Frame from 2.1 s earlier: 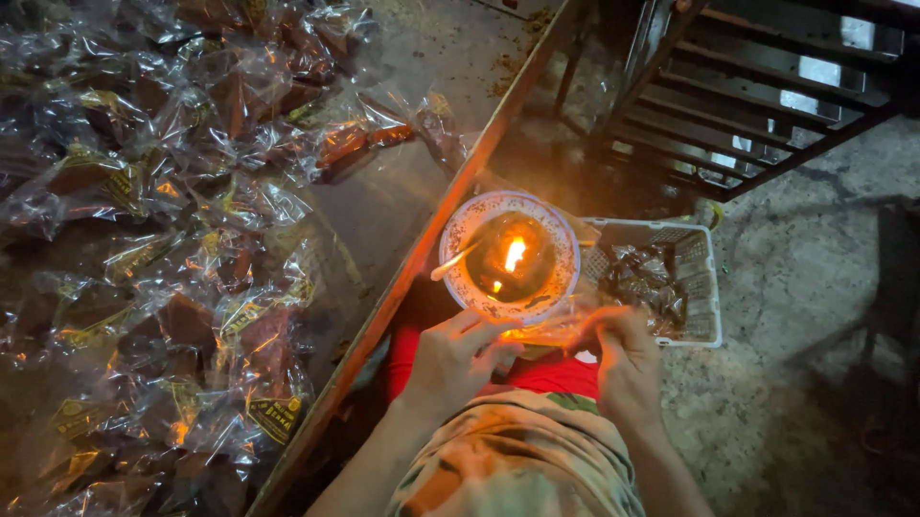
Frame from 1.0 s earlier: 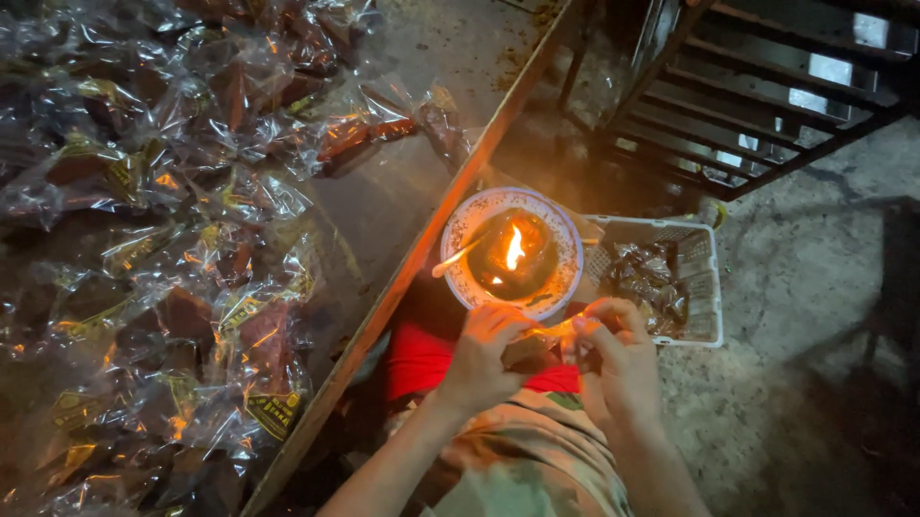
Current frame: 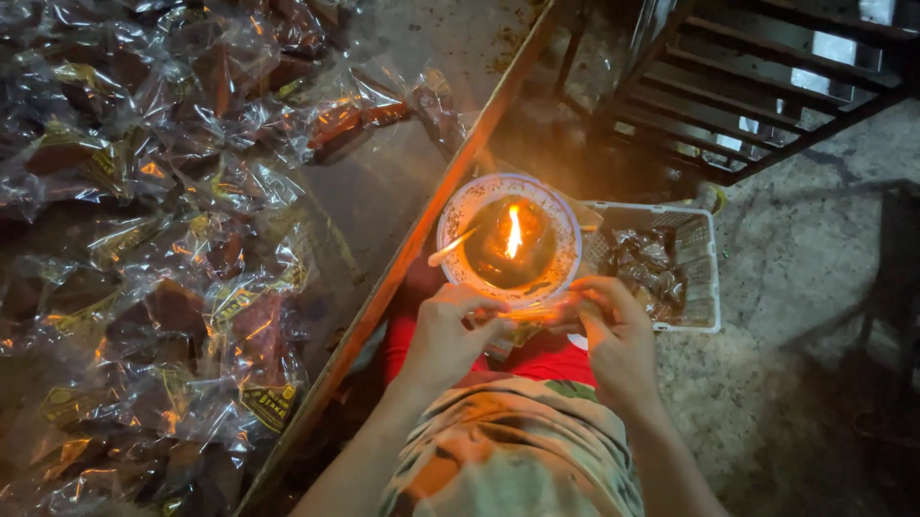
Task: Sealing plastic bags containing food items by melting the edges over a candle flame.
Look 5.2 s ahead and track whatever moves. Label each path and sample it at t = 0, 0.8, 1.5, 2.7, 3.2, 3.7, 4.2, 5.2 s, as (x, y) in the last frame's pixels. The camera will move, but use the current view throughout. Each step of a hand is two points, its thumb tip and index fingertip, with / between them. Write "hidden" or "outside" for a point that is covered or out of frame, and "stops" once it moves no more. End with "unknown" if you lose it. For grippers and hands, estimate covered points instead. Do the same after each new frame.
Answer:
clear plastic bag of brown food: (526, 325) (524, 339) (508, 302) hidden hidden hidden hidden hidden
clear plastic bag of brown food: (332, 125) (332, 125) (332, 125) (326, 122) (411, 254) (519, 323) (497, 332) (496, 348)
left hand: (509, 326)/(507, 312) (524, 328)/(518, 300) (520, 277)/(516, 293) (332, 153)/(291, 110) (441, 288)/(435, 300) (485, 325)/(486, 283) (489, 339)/(478, 301) (504, 372)/(493, 321)
right hand: (582, 297)/(575, 286) (536, 316)/(552, 313) (547, 288)/(544, 286) (631, 326)/(595, 326) (512, 319)/(512, 288) (531, 303)/(526, 338) (497, 379)/(497, 323) (569, 297)/(548, 332)

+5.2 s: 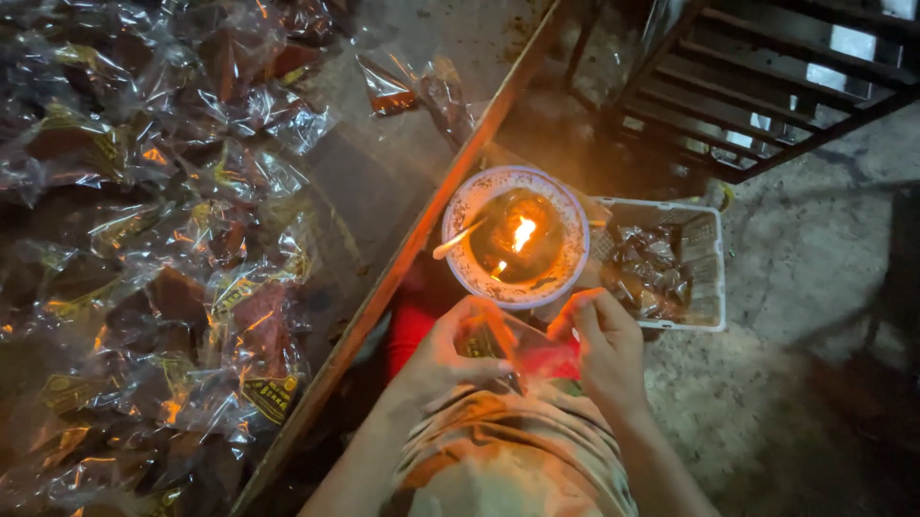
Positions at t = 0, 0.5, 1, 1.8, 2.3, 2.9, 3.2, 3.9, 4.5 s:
clear plastic bag of brown food: (506, 345) (542, 335) (524, 322) (540, 332) (518, 289) (539, 319) (529, 338) hidden hidden
clear plastic bag of brown food: (290, 124) (290, 124) (290, 124) (290, 124) (290, 124) (290, 124) (290, 124) (291, 144) (361, 235)
left hand: (513, 369)/(503, 317) (514, 323)/(513, 318) (504, 310)/(508, 305) (544, 340)/(534, 304) (523, 275)/(532, 294) (550, 315)/(539, 337) (536, 364)/(546, 325) (336, 166)/(332, 117) (388, 208)/(395, 208)
right hand: (581, 294)/(559, 329) (606, 291)/(603, 322) (568, 305)/(591, 277) (537, 312)/(567, 331) (631, 305)/(648, 314) (554, 300)/(544, 298) (554, 321)/(561, 344) (647, 319)/(630, 325) (541, 345)/(579, 283)

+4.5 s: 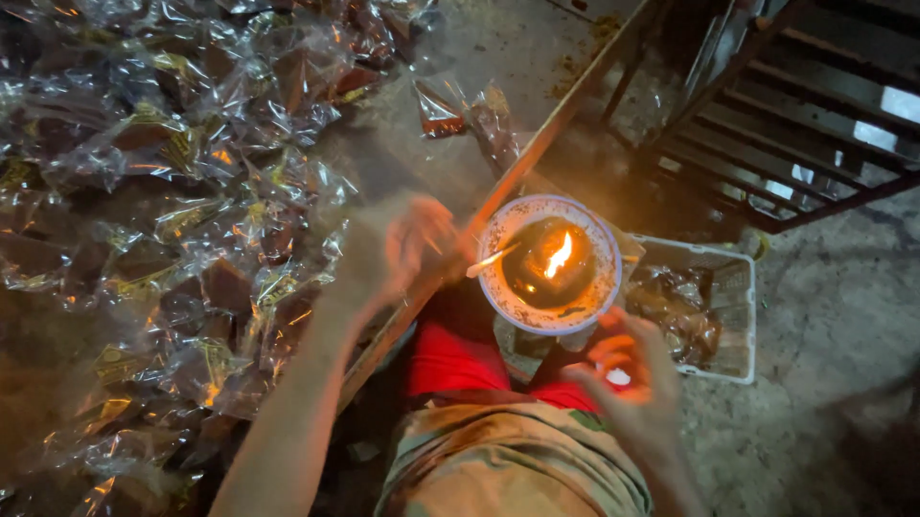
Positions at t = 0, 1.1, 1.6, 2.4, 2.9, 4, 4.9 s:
clear plastic bag of brown food: (417, 244) (582, 368) (572, 370) (580, 349) (552, 314) hidden hidden
clear plastic bag of brown food: (325, 247) (325, 247) (325, 247) (325, 247) (325, 247) (336, 255) (486, 316)
left hand: (433, 222)/(441, 222) (551, 352)/(570, 363) (541, 360)/(542, 348) (582, 366)/(570, 339) (549, 305)/(524, 328) (405, 276)/(381, 235) (476, 304)/(462, 287)
right hand: (569, 369)/(612, 312) (552, 392)/(583, 378) (595, 366)/(583, 359) (613, 337)/(613, 328) (656, 334)/(649, 329) (689, 356)/(658, 360) (521, 347)/(543, 295)

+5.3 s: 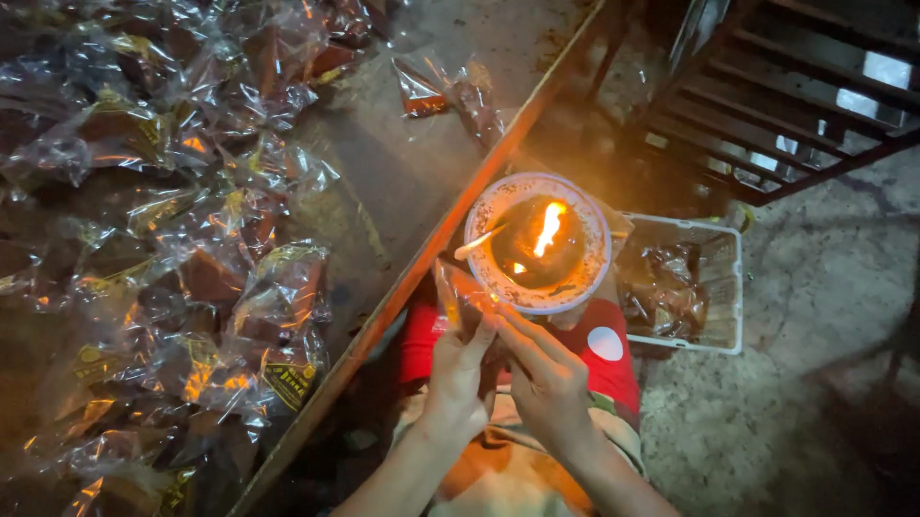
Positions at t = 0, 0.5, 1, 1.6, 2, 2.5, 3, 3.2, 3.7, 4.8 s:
clear plastic bag of brown food: (469, 310) (519, 372) (543, 330) (544, 311) (502, 324) (552, 344) (564, 330) (555, 323) (545, 334) (543, 294)
left hand: (492, 320)/(499, 323) (547, 401)/(516, 394) (519, 323)/(519, 305) (515, 309)/(531, 318) (531, 334)/(509, 296) (549, 377)/(542, 360) (532, 330)/(527, 329) (532, 333)/(533, 320) (518, 310)/(513, 313) (551, 280)/(528, 308)
right hand: (514, 342)/(496, 319) (529, 369)/(534, 385) (566, 327)/(571, 334) (543, 347)/(570, 350) (525, 364)/(522, 365) (601, 293)/(593, 315) (594, 326)/(624, 289) (607, 321)/(589, 321) (581, 326)/(601, 343) (587, 310)/(588, 306)

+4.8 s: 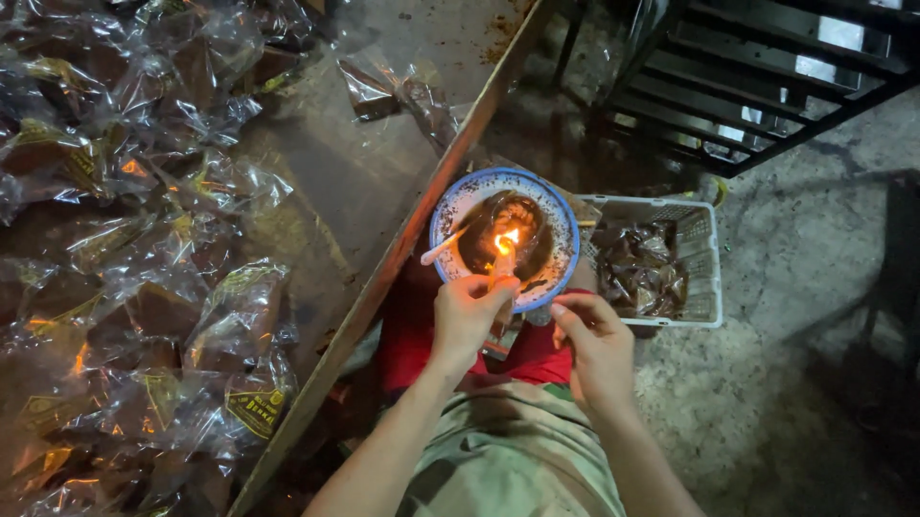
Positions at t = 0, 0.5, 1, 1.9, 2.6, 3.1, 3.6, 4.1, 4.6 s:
clear plastic bag of brown food: (503, 302) (507, 345) (642, 294) hidden hidden hidden hidden hidden hidden
clear plastic bag of brown food: (241, 188) (241, 188) (241, 188) (490, 343) (531, 336) (531, 332) (510, 328) (506, 299) (505, 311)
left hand: (515, 282)/(494, 313) (532, 371)/(514, 323) (387, 217)/(380, 203) (491, 343)/(478, 296) (516, 351)/(510, 340) (512, 356)/(505, 315) (483, 303)/(479, 309) (527, 300)/(513, 321) (526, 302)/(519, 322)
right hand: (555, 310)/(556, 305) (534, 335)/(548, 362) (645, 328)/(638, 328) (509, 347)/(499, 341) (548, 355)/(573, 292) (584, 309)/(580, 309) (542, 314)/(570, 337) (581, 284)/(602, 290) (534, 287)/(531, 288)

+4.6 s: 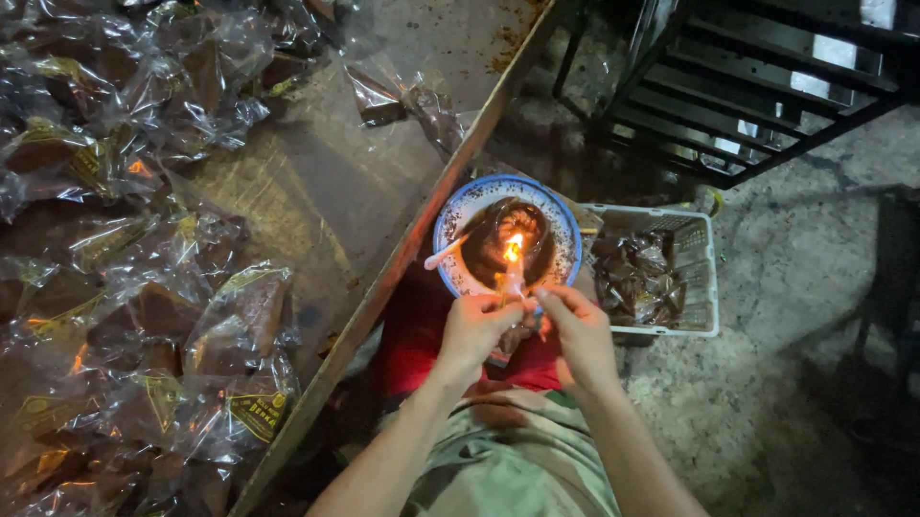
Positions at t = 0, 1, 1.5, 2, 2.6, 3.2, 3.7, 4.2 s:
clear plastic bag of brown food: (246, 314) (248, 302) (345, 283) (502, 330) (495, 381) (529, 373) (519, 345) (516, 323)
left hand: (531, 305)/(524, 325) (301, 303)/(260, 275) (366, 283)/(367, 255) (480, 333)/(493, 307) (503, 362)/(499, 366) (459, 320)/(458, 289) (511, 347)/(498, 338) (498, 327)/(478, 323)
right hand: (538, 291)/(536, 291) (657, 326)/(636, 330) (461, 387)/(496, 321) (522, 342)/(522, 308) (524, 322)/(519, 352) (563, 383)/(566, 391) (534, 374)/(557, 328) (559, 319)/(548, 332)

